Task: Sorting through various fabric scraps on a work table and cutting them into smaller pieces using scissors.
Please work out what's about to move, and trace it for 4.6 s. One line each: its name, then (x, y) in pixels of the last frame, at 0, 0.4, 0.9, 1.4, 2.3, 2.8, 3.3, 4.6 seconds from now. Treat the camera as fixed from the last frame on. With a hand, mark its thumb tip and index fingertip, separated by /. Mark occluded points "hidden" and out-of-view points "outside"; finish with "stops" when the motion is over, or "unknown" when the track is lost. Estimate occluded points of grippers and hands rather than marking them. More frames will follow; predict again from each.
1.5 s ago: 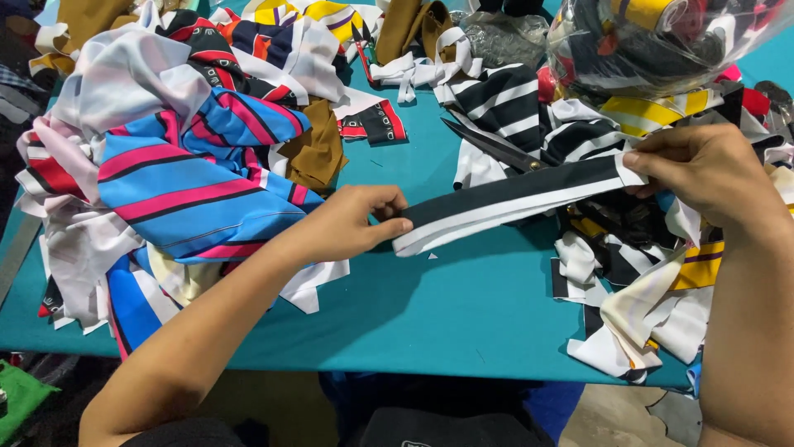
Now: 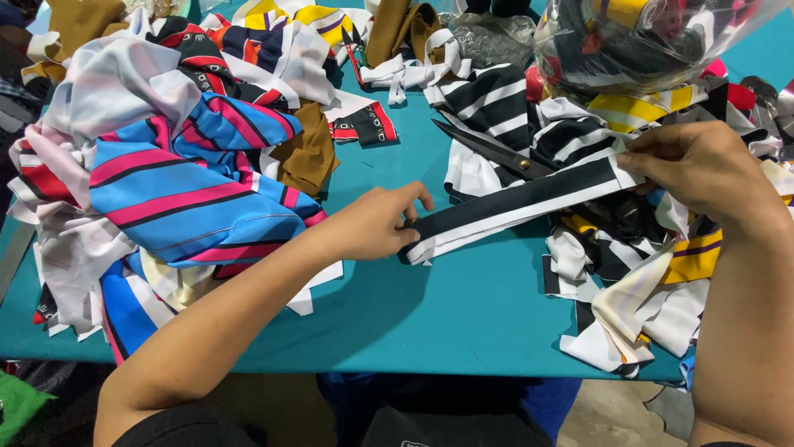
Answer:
black and white fabric strip: (519, 207) (525, 201) (506, 210) (440, 244) (479, 225) (479, 225) (458, 241) (458, 243)
left hand: (415, 234)/(430, 212) (421, 240)/(430, 228) (436, 254)/(430, 252) (418, 236)/(422, 230) (438, 267)/(434, 251) (441, 266)/(442, 262) (436, 253)/(433, 254) (442, 254)/(433, 252)
right hand: (622, 162)/(624, 154) (634, 158)/(636, 147) (579, 166)/(579, 163) (450, 219)/(444, 216) (524, 215)/(536, 206) (519, 204)/(524, 208) (480, 229)/(478, 224) (475, 231)/(476, 224)

